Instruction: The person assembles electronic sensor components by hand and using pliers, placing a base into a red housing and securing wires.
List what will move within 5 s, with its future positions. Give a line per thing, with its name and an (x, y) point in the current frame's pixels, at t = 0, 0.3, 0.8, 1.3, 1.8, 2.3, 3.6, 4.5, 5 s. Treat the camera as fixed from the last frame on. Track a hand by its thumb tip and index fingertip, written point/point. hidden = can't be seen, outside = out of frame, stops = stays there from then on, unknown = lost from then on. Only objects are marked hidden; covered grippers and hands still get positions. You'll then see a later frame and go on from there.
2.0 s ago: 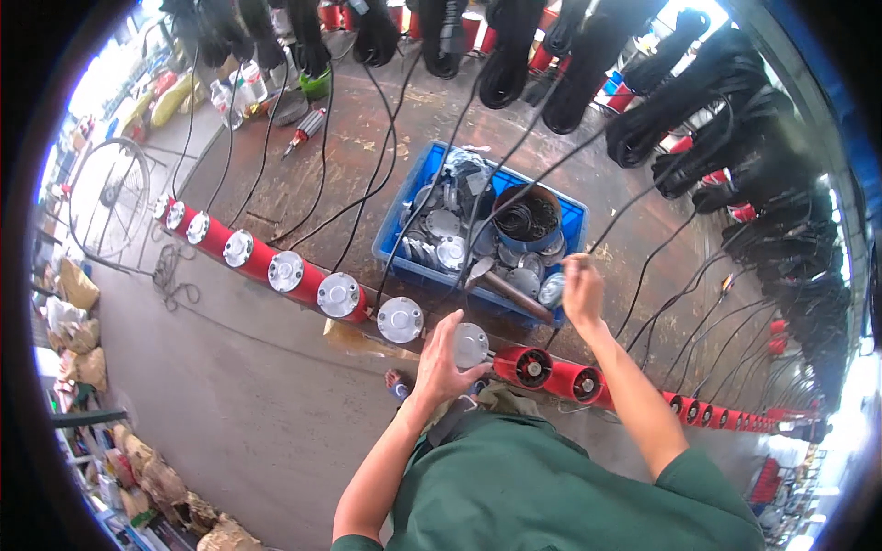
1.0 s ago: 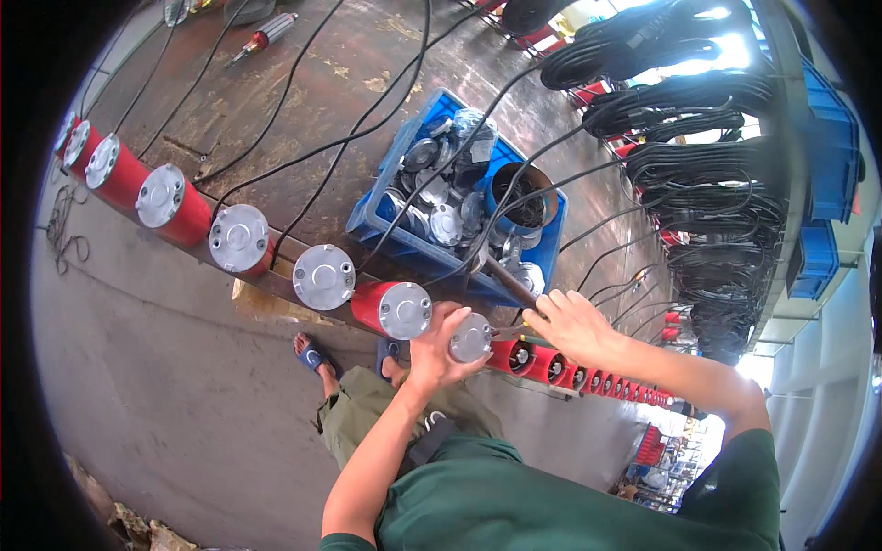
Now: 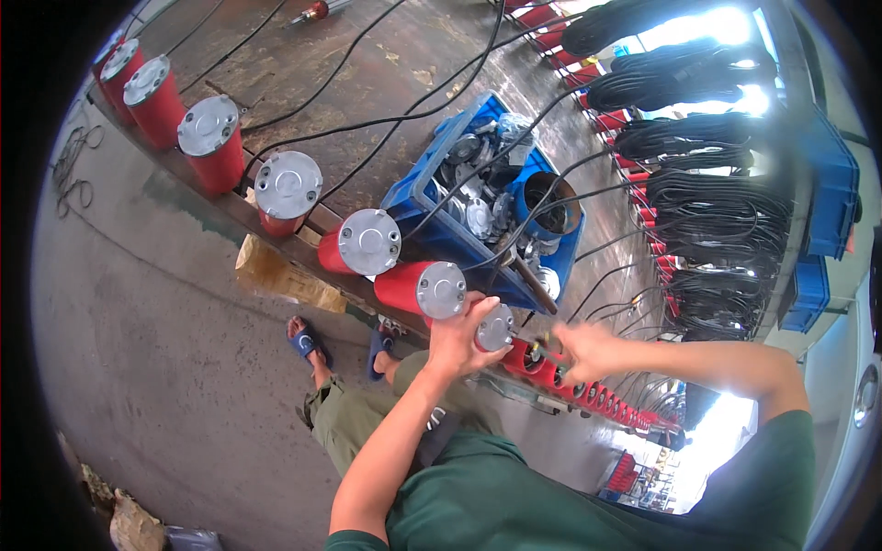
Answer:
green-handled pliers: (542, 344) (533, 328) (536, 349) (539, 353) (523, 324) (513, 315) (525, 351) (511, 315) (525, 337)
right hand: (573, 360)/(561, 341) (571, 349)/(561, 323) (563, 379)/(552, 365) (554, 384)/(551, 370) (566, 342)/(551, 315) (554, 312)/(536, 300) (545, 383)/(536, 369) (543, 366)/(542, 346) (534, 383)/(532, 373)

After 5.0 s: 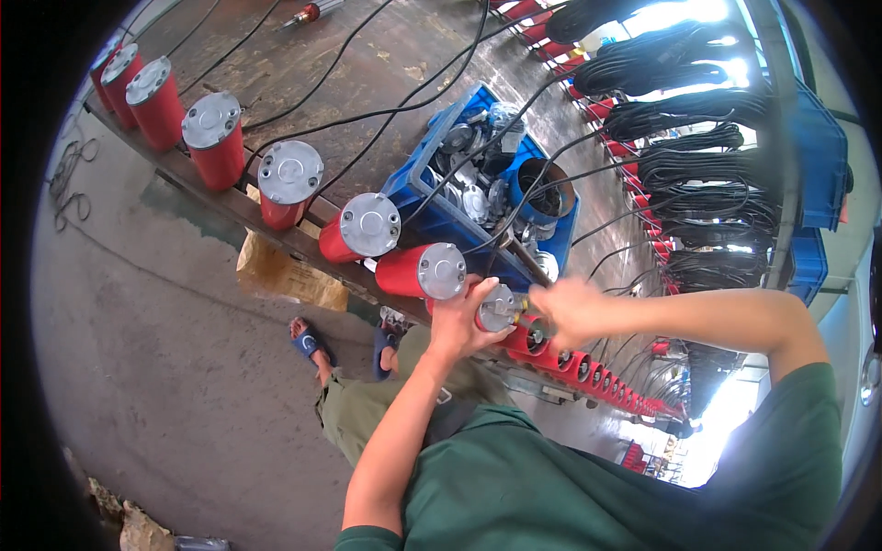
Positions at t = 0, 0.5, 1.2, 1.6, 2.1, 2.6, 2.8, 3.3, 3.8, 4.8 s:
green-handled pliers: (525, 318) (523, 332) (581, 258) (582, 257) stops
red housing with silver cap: (493, 309) (492, 309) (497, 309) (529, 310) stops
round silver base cap: hidden hidden hidden hidden hidden (534, 254) (554, 284) (568, 300) (535, 284) (484, 356)
left hand: (504, 328)/(494, 279) (500, 331)/(494, 282) (454, 306)/(460, 279) (477, 301)/(481, 280) (517, 241)/(510, 230) (537, 233)/(535, 230) (555, 253)/(563, 252) (572, 326)/(568, 277) (545, 309)/(515, 243) (486, 367)/(456, 318)
right hand: (537, 362)/(534, 353) (516, 356)/(523, 351) (555, 291)/(569, 270) (539, 257)/(546, 228) (528, 178)/(521, 177) (585, 196)/(581, 194) (602, 267)/(591, 261) (586, 283)/(586, 272) (538, 305)/(539, 297) (561, 286)/(559, 287)

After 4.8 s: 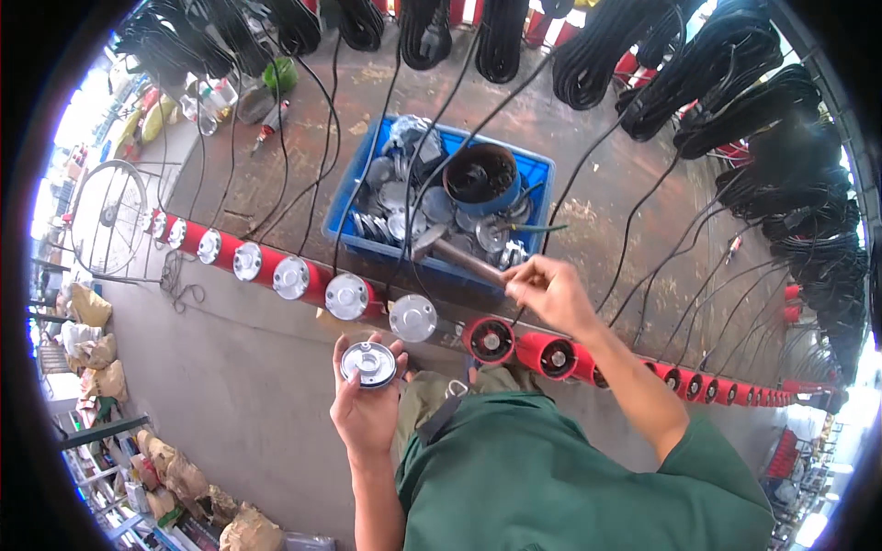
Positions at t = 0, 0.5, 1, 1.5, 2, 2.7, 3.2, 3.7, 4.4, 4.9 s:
round silver base cap: (368, 365) (393, 365) (416, 371) (441, 375) (438, 376) (435, 378) (437, 378) (487, 373) (491, 344) (491, 345)
left hand: (351, 373)/(343, 334) (376, 371)/(373, 331) (402, 372)/(399, 336) (427, 371)/(428, 343) unknown
right hand: (511, 278)/(514, 279) (495, 354)/(489, 333) (492, 355)/(489, 332) (496, 357)/(494, 334) (493, 355)/(490, 331) (493, 355)/(487, 332) (484, 371)/(489, 336) (507, 376)/(507, 361) (511, 343)/(513, 330) (520, 347)/(513, 331)

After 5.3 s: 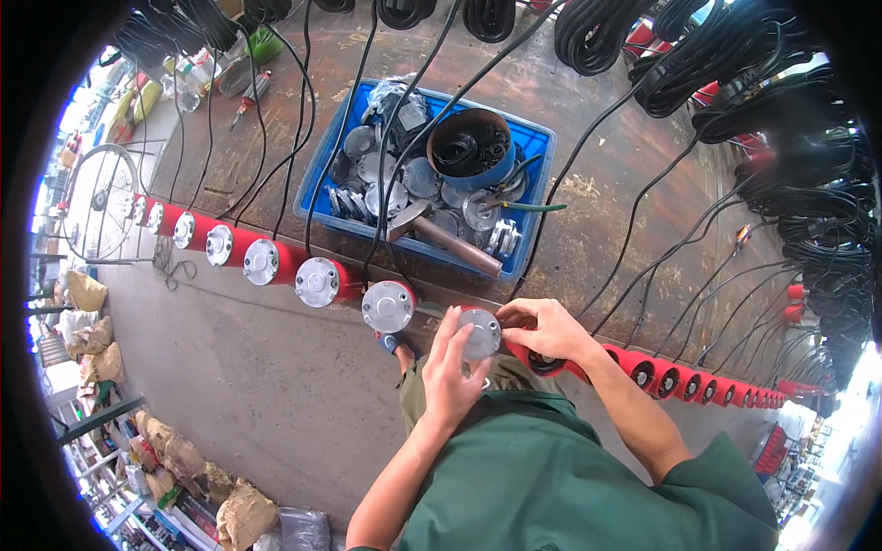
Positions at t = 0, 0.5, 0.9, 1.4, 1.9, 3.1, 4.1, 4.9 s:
green-handled pliers: (525, 207) (525, 207) (525, 207) (525, 207) (525, 207) (533, 309) (550, 356) (514, 312)
red cylindrical housing: hidden (458, 318) (467, 328) (474, 332) (461, 321) (473, 327) stops
left hand: (486, 361)/(471, 326) (482, 349)/(443, 312) (501, 355)/(462, 303) (505, 356)/(471, 306) (481, 340)/(458, 305) (517, 344)/(482, 301) stops
right hand: (505, 333)/(499, 319) (456, 297)/(461, 294) (478, 300)/(468, 297) (480, 304)/(471, 307) (517, 216)/(523, 150) (566, 292)/(542, 282) (573, 374)/(584, 354) (582, 318)/(530, 291)

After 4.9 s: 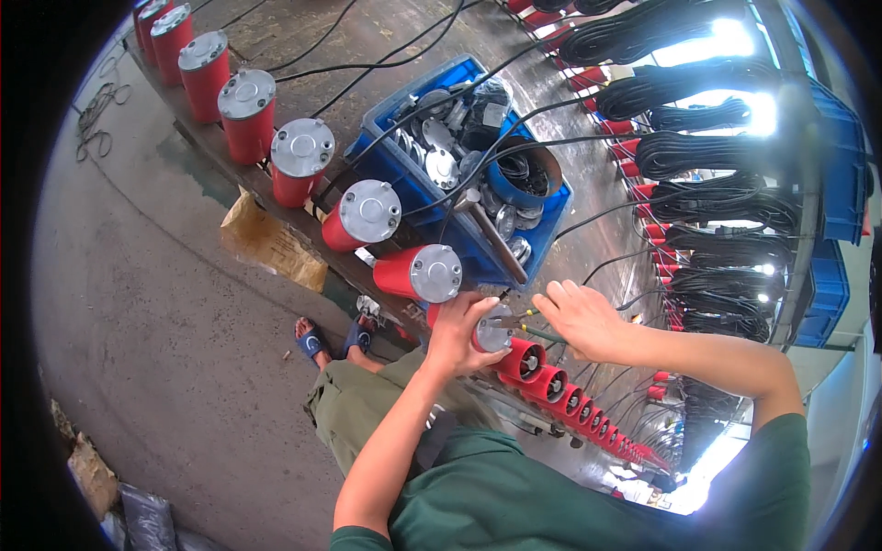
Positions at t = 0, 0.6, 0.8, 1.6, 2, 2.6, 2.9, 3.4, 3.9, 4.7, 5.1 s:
green-handled pliers: (525, 318) (519, 344) (517, 309) (521, 271) hidden hidden hidden hidden hidden hidden hidden
blue plastic parts bin: (462, 172) (462, 172) (462, 172) (462, 172) (462, 172) (462, 172) (462, 172) (519, 195) (589, 322) stops
bunch of black power cords: hidden hidden hidden hidden (585, 308) (576, 283) (596, 335) (613, 345) (599, 324) (605, 304) (605, 304)
left hand: (503, 348)/(495, 300) (505, 349)/(497, 299) (506, 349)/(499, 298) (496, 348)/(486, 297) (525, 334)/(527, 277) (576, 276)/(569, 291) (602, 343)/(595, 350) (610, 362)/(598, 363) (603, 332)/(592, 340) (562, 326)/(559, 323) (562, 369)/(573, 359)
right hand: (575, 337)/(548, 304) (546, 383)/(545, 350) (550, 366)/(545, 346) (526, 307)/(534, 262) (577, 299)/(597, 295) (593, 273)/(593, 262) (543, 247)/(531, 251) (535, 243)/(526, 257) (618, 347)/(605, 345) (604, 310)/(603, 306) (610, 300)/(608, 300)

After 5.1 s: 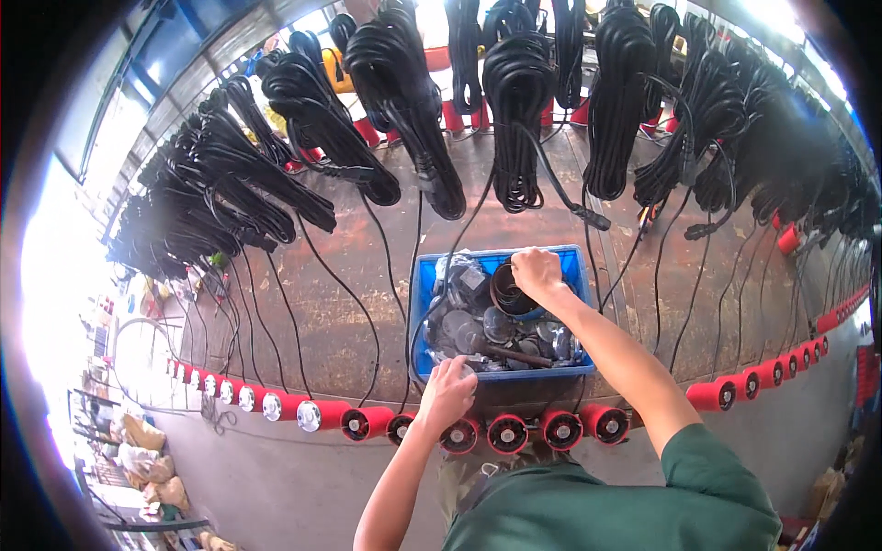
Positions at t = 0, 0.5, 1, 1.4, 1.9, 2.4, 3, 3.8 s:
round silver base cap: (462, 372) (466, 378) (438, 380) (408, 380) (392, 405) (331, 427) (303, 453) (315, 453)
left hand: (471, 396)/(471, 380) (446, 372)/(466, 350) (432, 411)/(425, 351) (417, 405)/(392, 354) (364, 421)/(378, 383) (311, 436)/(319, 406) (287, 459)/(293, 436) (301, 455)/(308, 434)
right hand: (516, 265)/(519, 266) (473, 361)/(471, 353) (460, 373)/(468, 365) (465, 350)/(473, 342) (541, 280)/(543, 276) (556, 280)/(555, 277) (377, 418)/(372, 406) (369, 435)/(362, 421)

